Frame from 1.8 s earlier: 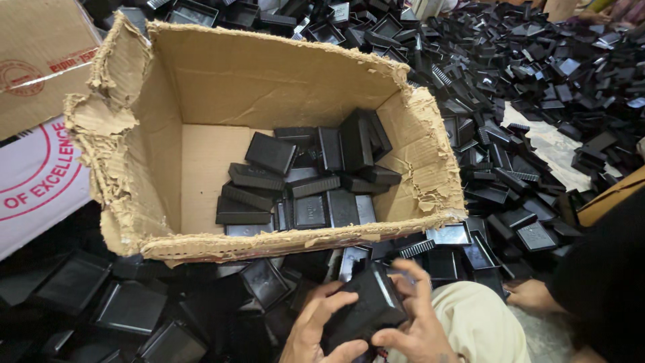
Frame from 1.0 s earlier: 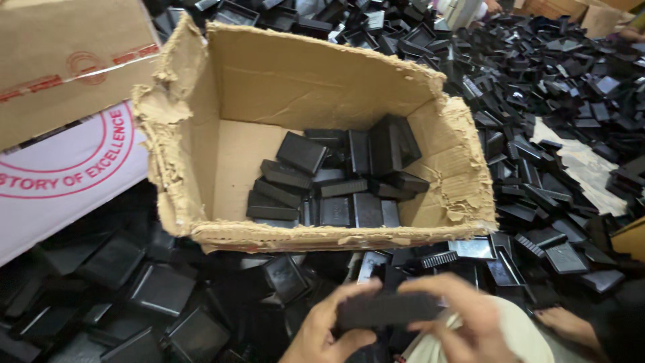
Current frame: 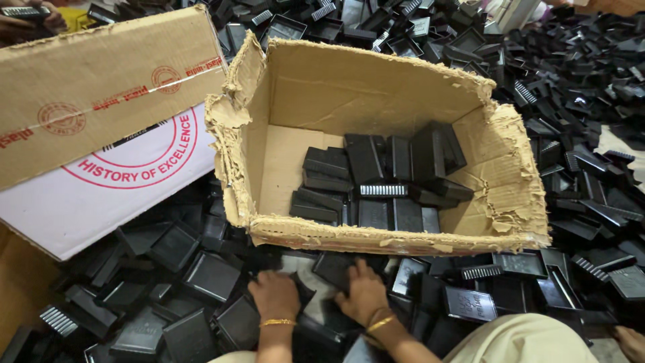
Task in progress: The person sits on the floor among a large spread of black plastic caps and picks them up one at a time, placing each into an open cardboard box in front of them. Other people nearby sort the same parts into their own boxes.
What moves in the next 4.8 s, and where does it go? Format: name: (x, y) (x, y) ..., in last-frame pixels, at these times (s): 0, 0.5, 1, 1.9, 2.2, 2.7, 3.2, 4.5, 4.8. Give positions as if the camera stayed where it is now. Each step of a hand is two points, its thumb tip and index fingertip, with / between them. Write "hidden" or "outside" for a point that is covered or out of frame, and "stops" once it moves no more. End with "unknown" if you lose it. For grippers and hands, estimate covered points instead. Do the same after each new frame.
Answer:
black plastic case: (335, 270) (392, 308) (382, 292) (401, 298) (405, 297) (472, 223) (355, 164) stops
black plastic case: hidden hidden hidden hidden hidden (368, 305) (364, 301) (384, 335) (432, 208)
left hand: (288, 283)/(281, 273) (394, 342)/(388, 299) (369, 320)/(371, 294) (381, 319)/(377, 279) (379, 314)/(371, 277) (240, 252)/(255, 247) (244, 228)/(233, 211) (349, 336)/(355, 320) (275, 295)/(271, 278)
right hand: (328, 292)/(345, 261) (395, 320)/(392, 289) (412, 319)/(417, 267) (414, 317)/(415, 294) (411, 311)/(414, 287) (486, 250)/(507, 219) (349, 319)/(364, 276) (402, 349)/(400, 295) (458, 252)/(481, 221)

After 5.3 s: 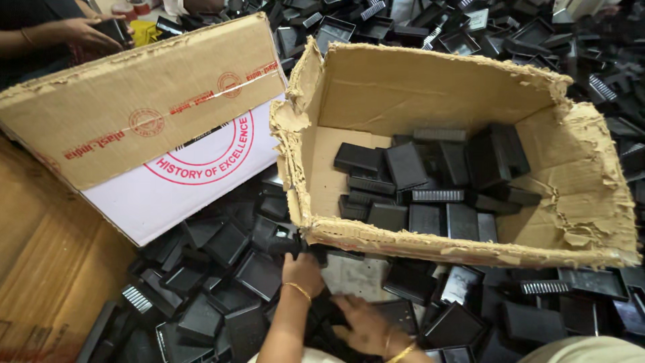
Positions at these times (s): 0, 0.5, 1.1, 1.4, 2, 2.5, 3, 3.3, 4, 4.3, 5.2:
black plastic case: hidden (369, 348) (472, 302) (456, 303) (433, 330) (422, 334) (419, 335) (428, 335) (487, 160) stops
left hand: (324, 269)/(319, 254) (355, 327)/(350, 323) (296, 249)/(292, 241) (324, 273)/(319, 269) (376, 330)/(381, 320) (415, 356)/(404, 319) (425, 357)/(426, 327) (413, 352)/(402, 319) (393, 304)/(397, 296) (394, 345)/(413, 321) (408, 319)/(391, 282)
right hand: (323, 327)/(322, 289) (371, 358)/(356, 325) (490, 300)/(473, 283) (477, 302)/(444, 288) (445, 356)/(440, 293) (436, 354)/(431, 292) (425, 348)/(424, 294) (443, 338)/(438, 308) (438, 280)/(453, 271) (435, 285)/(453, 261) (512, 280)/(512, 275)

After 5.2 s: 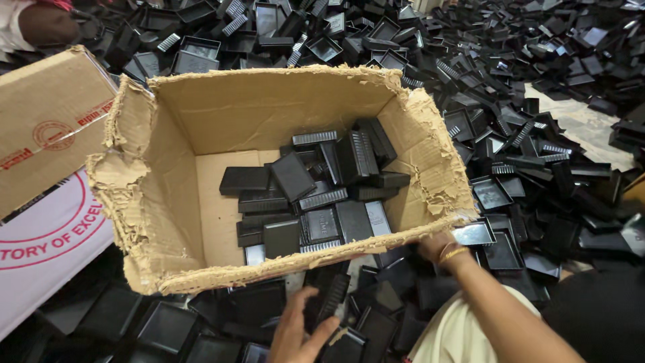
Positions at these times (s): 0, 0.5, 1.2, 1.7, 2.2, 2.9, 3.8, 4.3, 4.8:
black plastic case: (328, 296) (328, 296) (326, 301) (328, 302) (354, 320) (368, 299) (344, 300) (343, 341) (344, 338)
left hand: (333, 321)/(312, 289) (335, 322)/(312, 289) (337, 326)/(314, 286) (342, 332)/(321, 288) (359, 360)/(350, 303) (353, 336)/(330, 292) (328, 308)/(310, 290) (349, 350)/(342, 307) (346, 341)/(330, 307)
right hand: (418, 250)/(419, 244) (417, 288)/(414, 258) (390, 333)/(390, 306) outside/(385, 352) (366, 327)/(375, 270) (395, 288)/(394, 262) (361, 296)/(375, 268) (364, 340)/(350, 295) (363, 339)/(350, 300)

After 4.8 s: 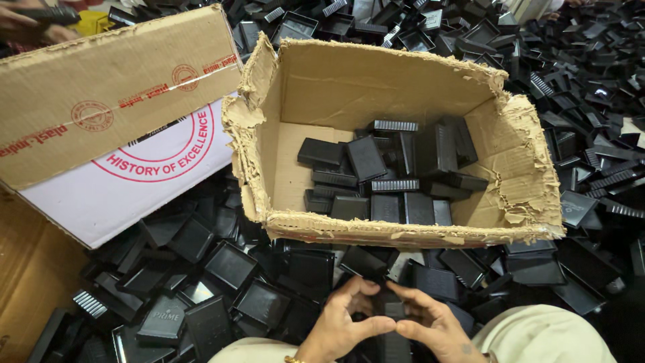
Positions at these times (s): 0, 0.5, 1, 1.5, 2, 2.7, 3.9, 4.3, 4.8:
black plastic case: (391, 321) (406, 298) (471, 149) stops
black plastic case: hidden hidden hidden (310, 304) (390, 303) (384, 316) (388, 316) (391, 310) (383, 317)
left hand: (391, 324)/(377, 291) (386, 312)/(381, 289) (251, 249)/(244, 245) (196, 258)/(158, 253) (221, 254)/(217, 248) (282, 299)/(295, 251) (394, 339)/(391, 323) (392, 336)/(376, 305) (375, 326)/(362, 296)
right hand: (401, 331)/(392, 292) (425, 301)/(421, 275) (337, 302)/(332, 273) (311, 334)/(314, 316) (402, 324)/(395, 266) (405, 296)/(379, 283) (416, 322)/(401, 279) (412, 314)/(407, 273) (398, 326)/(404, 295)

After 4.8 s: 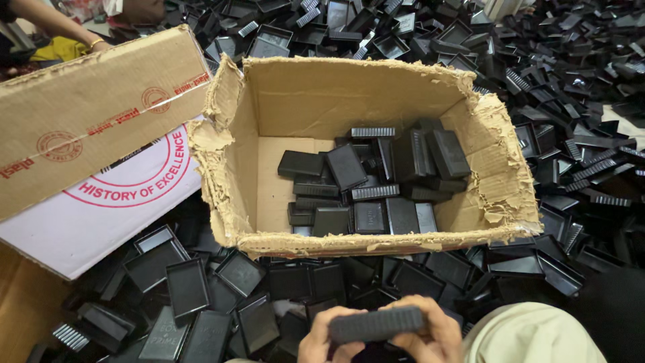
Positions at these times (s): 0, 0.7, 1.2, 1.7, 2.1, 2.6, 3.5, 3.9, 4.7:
black plastic case: (376, 325) (309, 186) stops
black plastic case: (208, 337) (208, 337) (251, 315) (282, 330) (351, 183) (377, 160) stops
black plastic case: hidden hidden (318, 347) (328, 362) (391, 321) (397, 322) (377, 335) (364, 339) (431, 102)
left hand: (366, 336)/(352, 306) (184, 320)/(136, 314) (247, 309)/(223, 294) (257, 301)/(280, 290) (242, 205)/(200, 172) (174, 293)/(163, 288) (228, 331)/(217, 303) outside/(361, 329) (244, 293)/(239, 287)
right hand: (389, 335)/(393, 302) (328, 342)/(331, 304) (332, 355)/(331, 328) outside/(316, 336) (399, 332)/(404, 280) (400, 336)/(416, 294) (399, 334)/(395, 301) (400, 351)/(393, 311) (398, 242)/(417, 218)

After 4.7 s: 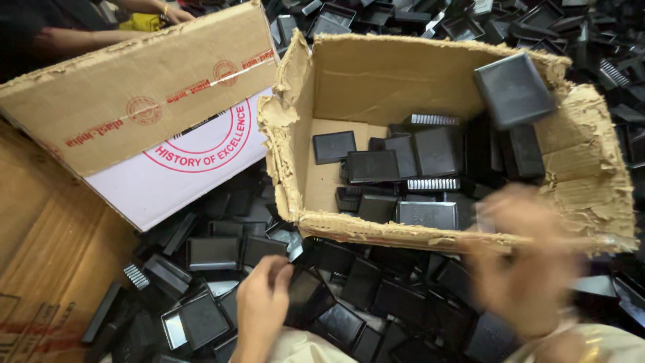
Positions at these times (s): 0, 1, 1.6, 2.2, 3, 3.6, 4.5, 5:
black plastic case: (514, 91) (385, 153) stops
black plastic case: hidden (445, 293) (441, 312) (390, 330) (398, 339) (343, 140) stops
black plastic case: hidden hidden hidden hidden hidden hidden (366, 310) (394, 303)
left hand: (288, 268)/(284, 261) (228, 273)/(226, 271) (222, 272)/(205, 280) outside/(349, 354) (384, 350)/(370, 317) (195, 265)/(168, 275) (367, 342)/(348, 293) (373, 326)/(362, 299)
right hand: (458, 239)/(486, 217) (486, 280)/(472, 265) (471, 295)/(461, 278) (424, 343)/(423, 284) (412, 355)/(407, 311) (358, 312)/(356, 278) (381, 336)/(380, 270) (403, 315)/(406, 273)

